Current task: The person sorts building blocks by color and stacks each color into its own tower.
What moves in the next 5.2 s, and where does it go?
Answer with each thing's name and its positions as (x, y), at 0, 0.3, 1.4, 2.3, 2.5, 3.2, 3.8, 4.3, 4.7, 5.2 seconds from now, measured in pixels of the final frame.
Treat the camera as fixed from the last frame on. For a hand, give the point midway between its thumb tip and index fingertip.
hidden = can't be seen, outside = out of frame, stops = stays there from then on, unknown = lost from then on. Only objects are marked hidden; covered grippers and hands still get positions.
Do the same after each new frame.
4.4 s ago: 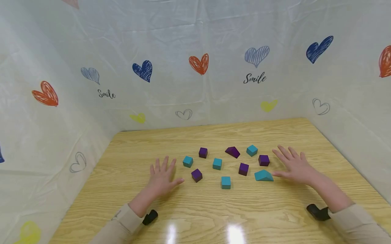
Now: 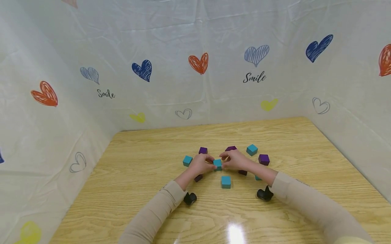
teal cube block: (226, 182) (226, 182) (226, 182) (229, 175) (229, 171) (226, 165) stops
right hand: (220, 162) (224, 160) (225, 183) (228, 176) (228, 171) (226, 165) stops

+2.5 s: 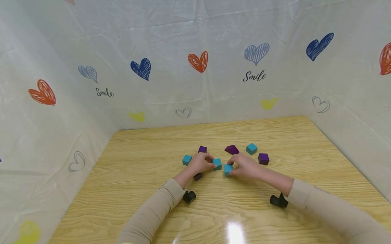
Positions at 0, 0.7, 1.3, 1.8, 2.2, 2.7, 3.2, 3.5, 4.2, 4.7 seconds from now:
teal cube block: (229, 170) (226, 164) stops
right hand: (228, 171) (225, 164) (224, 163) (224, 164) (224, 164) (223, 163) (234, 146) (247, 138) (252, 145) (251, 148)

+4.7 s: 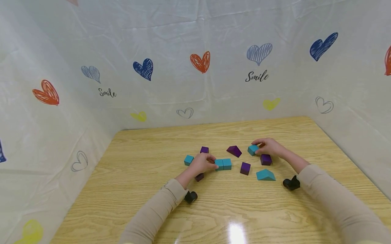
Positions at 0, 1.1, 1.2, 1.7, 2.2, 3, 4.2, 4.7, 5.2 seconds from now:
teal cube block: (253, 150) (253, 151) (252, 150) (249, 148) (243, 150) (230, 157) (227, 160) stops
right hand: (253, 149) (252, 149) (252, 149) (249, 147) (242, 150) (229, 158) (227, 161) (229, 166) (229, 166)

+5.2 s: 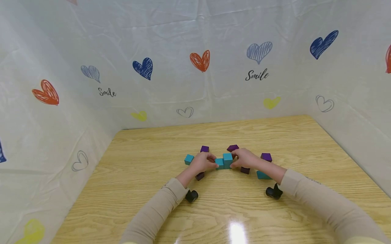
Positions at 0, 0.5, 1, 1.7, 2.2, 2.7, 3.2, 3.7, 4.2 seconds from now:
left hand: (217, 164) (216, 163) (211, 156) (198, 148) (191, 151) (188, 158) (188, 160) (188, 160) (192, 158)

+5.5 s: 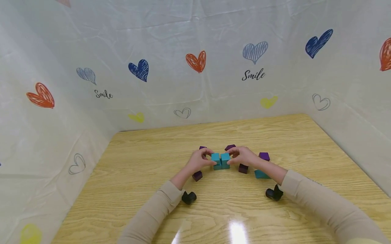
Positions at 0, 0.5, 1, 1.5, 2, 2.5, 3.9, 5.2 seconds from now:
teal triangular block: (261, 175) (261, 175) (261, 175) (261, 175) (261, 175) (261, 175) (263, 172) (245, 157)
right hand: (225, 159) (225, 159) (225, 159) (225, 158) (229, 154) (243, 147) (266, 175) (248, 158)

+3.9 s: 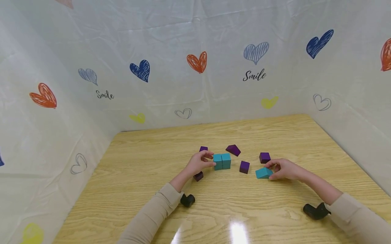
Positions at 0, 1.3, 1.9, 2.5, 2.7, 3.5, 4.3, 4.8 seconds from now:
teal triangular block: (264, 173) (245, 158) (228, 155) (221, 157) stops
left hand: (214, 160) (214, 161) (214, 161) (214, 160) (214, 160) (214, 160) (208, 155) (195, 165)
right hand: (267, 175) (249, 158) (230, 155) (222, 157) (222, 157) (225, 159) (228, 151) (223, 157)

